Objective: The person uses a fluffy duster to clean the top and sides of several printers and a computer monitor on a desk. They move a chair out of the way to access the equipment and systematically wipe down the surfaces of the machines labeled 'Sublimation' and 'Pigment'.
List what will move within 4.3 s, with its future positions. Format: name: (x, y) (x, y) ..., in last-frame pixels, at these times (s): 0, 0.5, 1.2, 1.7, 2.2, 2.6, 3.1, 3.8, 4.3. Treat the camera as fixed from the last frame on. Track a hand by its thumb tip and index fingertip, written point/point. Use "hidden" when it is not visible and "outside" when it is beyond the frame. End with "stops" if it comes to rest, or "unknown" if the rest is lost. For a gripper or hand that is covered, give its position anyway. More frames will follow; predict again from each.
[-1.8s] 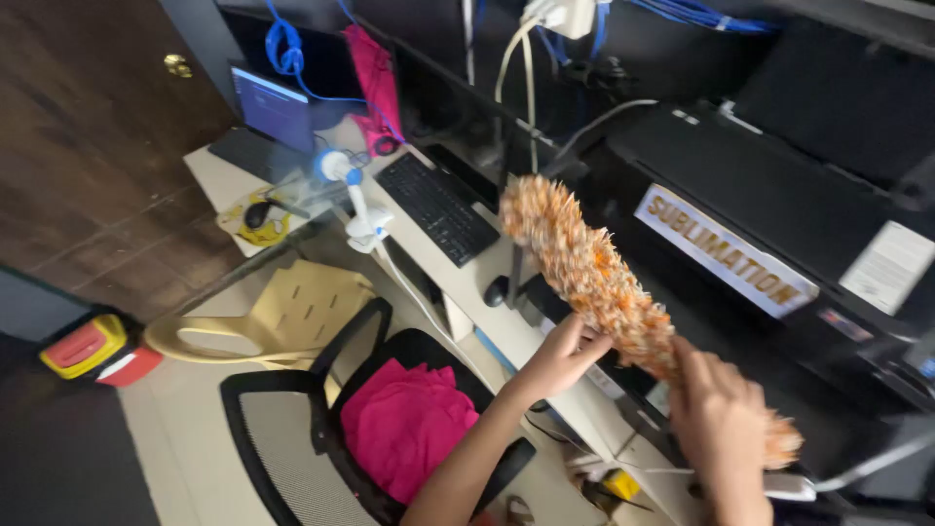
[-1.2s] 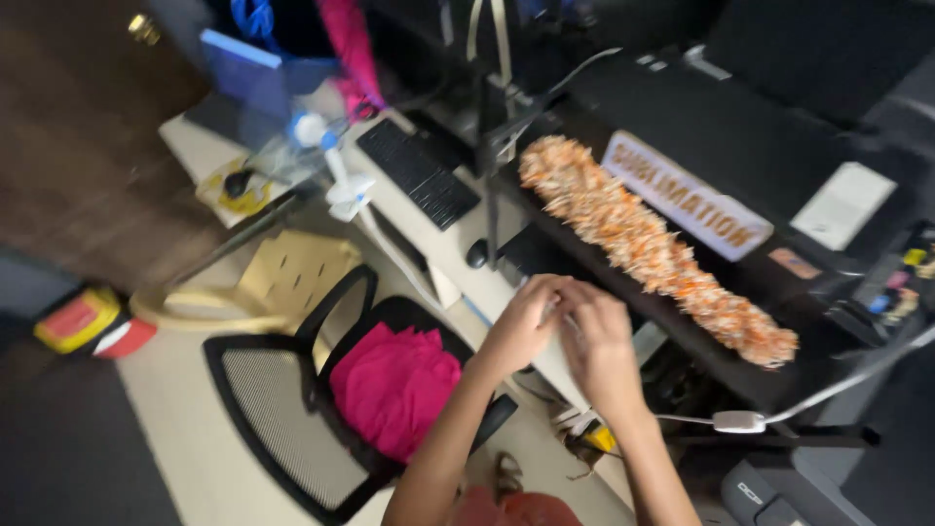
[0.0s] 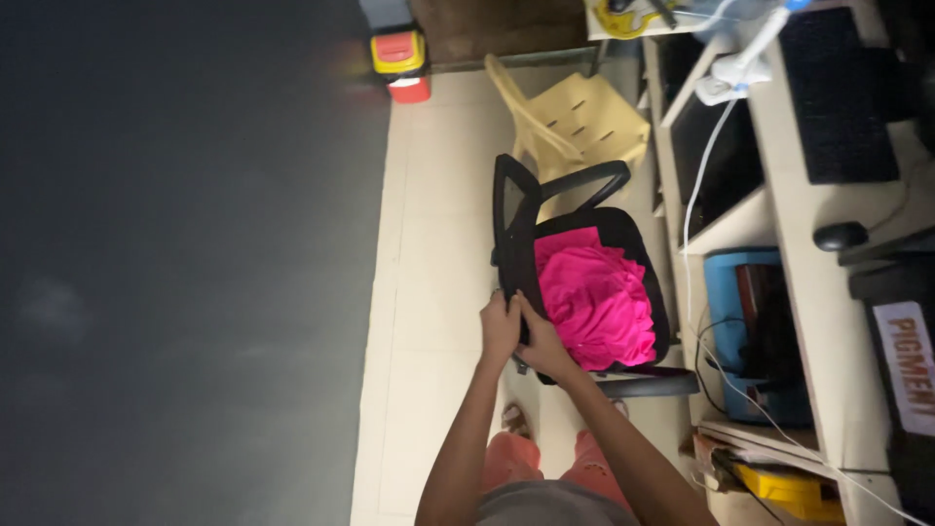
black mesh office chair with pink cloth: (573, 289) (477, 305) (376, 332) (392, 343) (392, 343) hidden hidden hidden hidden
left hand: (515, 294)/(509, 300) (415, 333)/(415, 332) (314, 392)/(311, 397) (404, 330)/(385, 311) (689, 312)/(696, 284) outside outside outside outside
right hand: (510, 341)/(519, 289) (425, 372)/(415, 326) (334, 433)/(308, 396) (410, 357)/(391, 305) (663, 331)/(698, 287) outside outside outside outside

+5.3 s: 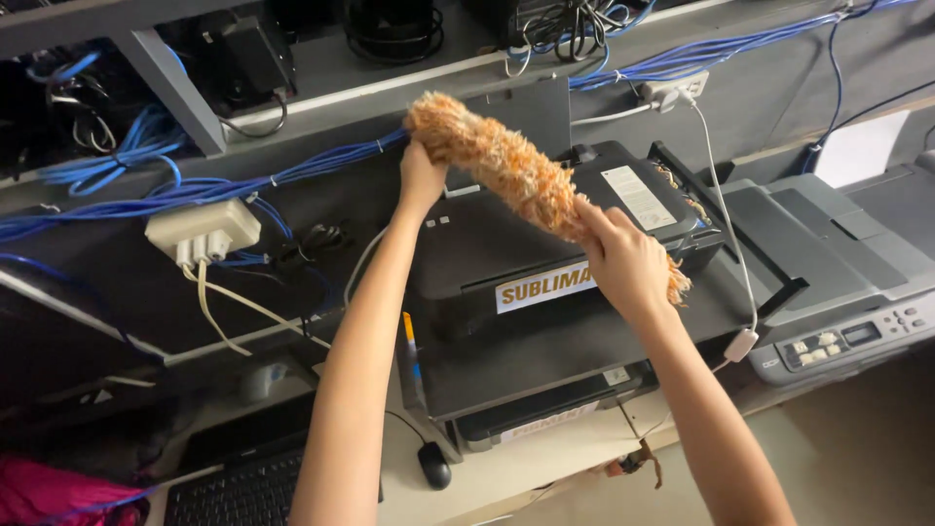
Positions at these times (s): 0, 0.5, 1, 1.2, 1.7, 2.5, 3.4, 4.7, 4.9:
orange and white fluffy duster: (544, 197) (606, 159) (610, 155) (613, 118) (612, 110) (607, 116) (600, 99) (675, 128) (685, 136)
left hand: (445, 151)/(434, 133) (433, 155)/(424, 133) (422, 140)/(422, 130) (425, 131)/(423, 122) (490, 120)/(495, 99) (484, 120)/(486, 92) (439, 103)/(443, 89) (491, 125)/(492, 120) (525, 134)/(526, 128)
right hand: (588, 237)/(580, 206) (632, 207)/(634, 171) (656, 178)/(652, 156) (670, 139)/(661, 117) (663, 131)/(659, 108) (649, 141)/(648, 114) (655, 102)/(650, 93) (734, 131)/(718, 115) (743, 151)/(726, 129)

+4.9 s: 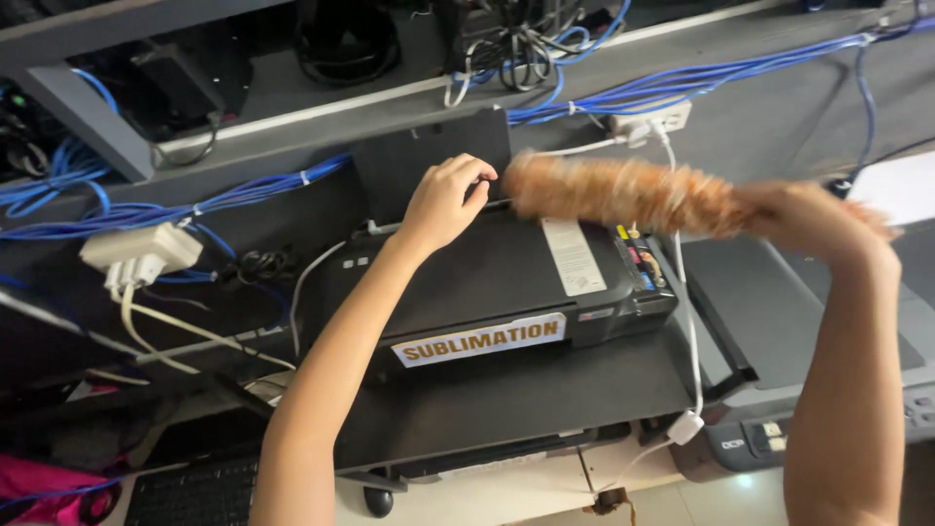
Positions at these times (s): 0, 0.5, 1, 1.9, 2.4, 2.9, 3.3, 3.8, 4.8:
orange and white fluffy duster: (679, 200) (704, 213) (697, 268) (399, 332) (362, 342) (571, 344) (610, 365) (621, 360) (574, 368)
printer front cover labeled SUBLIMATION: (479, 342) (479, 342) (479, 342) (479, 342) (479, 342) (448, 342) (481, 338) (487, 336) (449, 276)
left hand: (487, 186)/(489, 180) (521, 185)/(524, 169) (514, 203)/(517, 189) (293, 305)/(282, 279) (298, 329)/(285, 296) (391, 351)/(387, 336) (441, 351)/(431, 326) (436, 345)/(448, 329) (351, 292)/(355, 274)
right hand: (748, 224)/(732, 196) (745, 240)/(731, 210) (750, 308)/(749, 290) (443, 376)/(432, 347) (396, 371)/(380, 345) (586, 427)/(598, 403) (620, 473)/(630, 451) (641, 465)/(655, 436) (550, 441)/(554, 420)

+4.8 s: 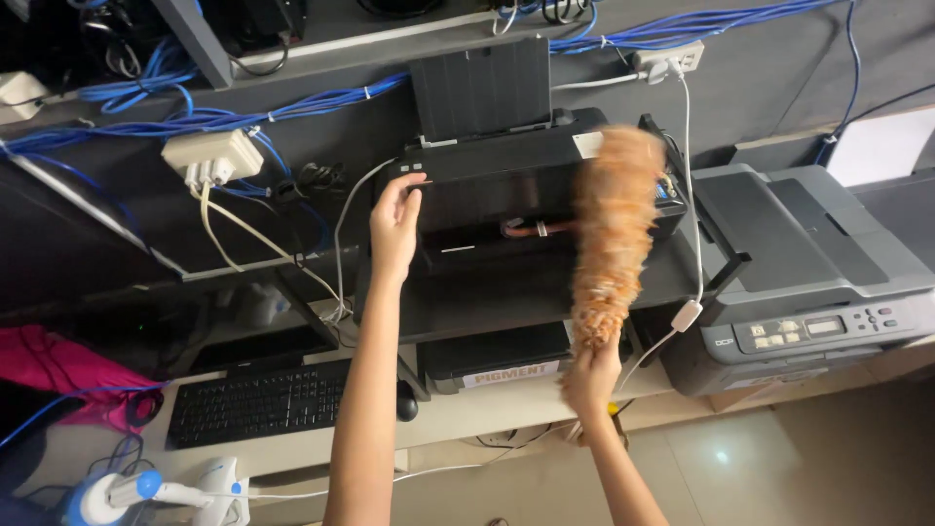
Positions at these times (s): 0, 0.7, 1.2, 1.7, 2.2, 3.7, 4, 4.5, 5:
orange and white fluffy duster: (609, 270) (507, 320) (589, 315) (573, 280) (667, 301) (340, 258) (357, 298) (505, 278) (607, 254)
printer front cover labeled SUBLIMATION: (504, 183) (508, 174) (496, 181) (500, 186) (463, 227) stops
left hand: (419, 193)/(422, 178) (415, 221)/(401, 191) (430, 215)/(405, 179) (432, 226)/(410, 189) (445, 266)/(395, 236) (353, 276)/(323, 233) (359, 293)/(356, 266) (407, 332)/(412, 296) (518, 261)/(517, 229)
right hand: (588, 336)/(592, 317) (548, 371)/(547, 351) (628, 355)/(626, 341) (608, 297)/(597, 284) (698, 331)/(692, 309) (361, 294)/(370, 256) (379, 323)/(378, 304) (504, 339)/(507, 301) (627, 304)/(623, 262)

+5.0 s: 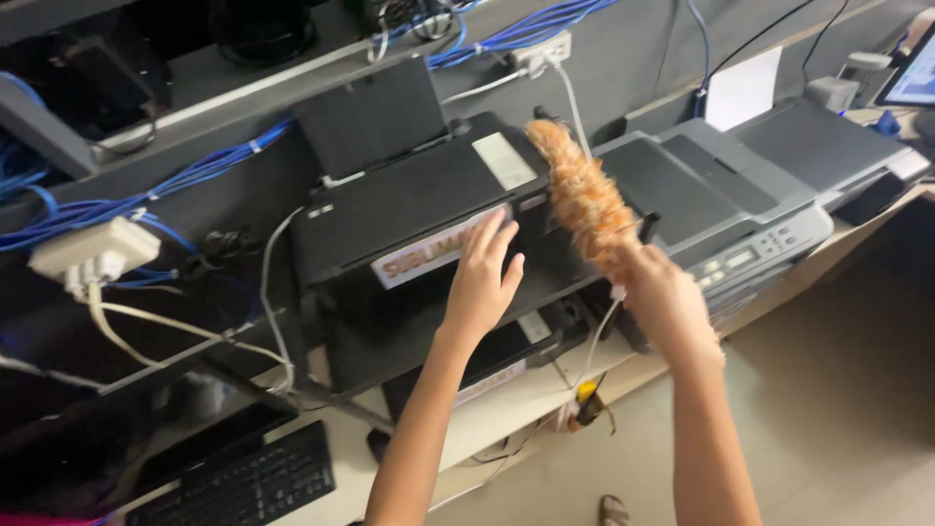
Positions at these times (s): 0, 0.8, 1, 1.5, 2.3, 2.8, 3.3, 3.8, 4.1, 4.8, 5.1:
orange and white fluffy duster: (606, 234) (775, 165) (752, 153) (648, 136) (836, 109) (913, 45) (829, 66) (848, 52) (827, 65) (849, 59) (855, 31)
left hand: (520, 258)/(512, 225) (622, 167)/(608, 125) (628, 169)/(609, 127) (613, 160)/(601, 121) (659, 146)/(647, 120) (668, 104)/(664, 81) (651, 158)/(647, 136) (653, 150)/(657, 138) (669, 163)/(658, 148) (685, 144)/(676, 134) (676, 115)/(675, 100)
right hand: (635, 279)/(624, 239) (831, 208)/(804, 166) (803, 193)/(772, 157) (667, 165)/(652, 130) (895, 126)/(835, 99) outside/(918, 32) (864, 62)/(834, 46) (885, 51)/(853, 29) (870, 60)/(834, 47) (902, 57)/(871, 40) (915, 37)/(879, 7)

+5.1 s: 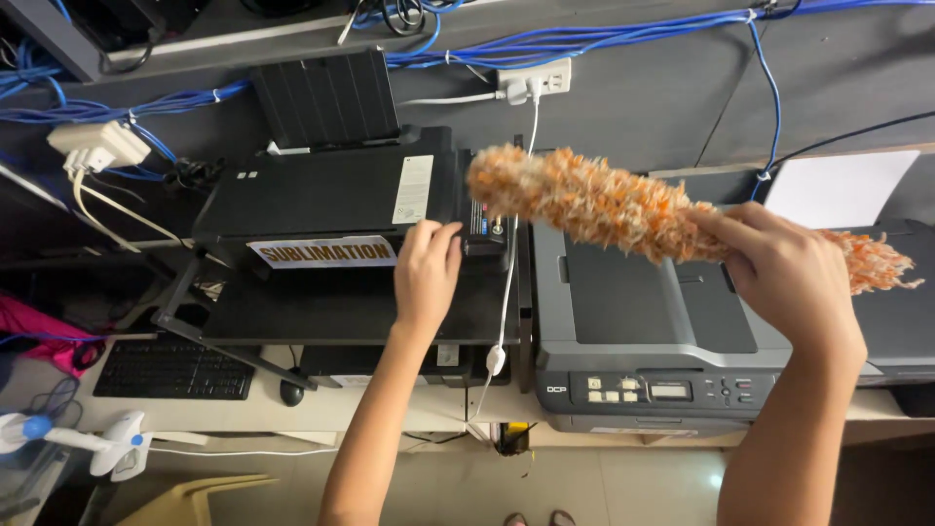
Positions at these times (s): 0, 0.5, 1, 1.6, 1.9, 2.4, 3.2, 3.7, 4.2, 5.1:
orange and white fluffy duster: (665, 222) (639, 262) (636, 269) (634, 275) (662, 282) (679, 244) (613, 314) (599, 271) (616, 262) (633, 255)
white power cord with inline switch: (503, 319) (503, 319) (503, 319) (503, 319) (503, 319) (503, 319) (503, 319) (504, 340) (514, 288) (573, 217)
left hand: (458, 240)/(457, 226) (478, 286)/(466, 256) (467, 279)/(459, 247) (469, 269)/(452, 246) (482, 282)/(469, 254) (504, 270)/(485, 244) (500, 264)/(482, 231) (505, 305)/(501, 298) (487, 275)/(491, 274) (479, 277)/(473, 272)
right hand: (730, 256)/(689, 207) (700, 281)/(670, 251) (692, 293)/(659, 259) (687, 298)/(657, 266) (723, 309)/(690, 271) (729, 284)/(711, 256) (653, 366)/(617, 309) (638, 295)/(612, 268) (643, 295)/(639, 271) (690, 269)/(655, 247)

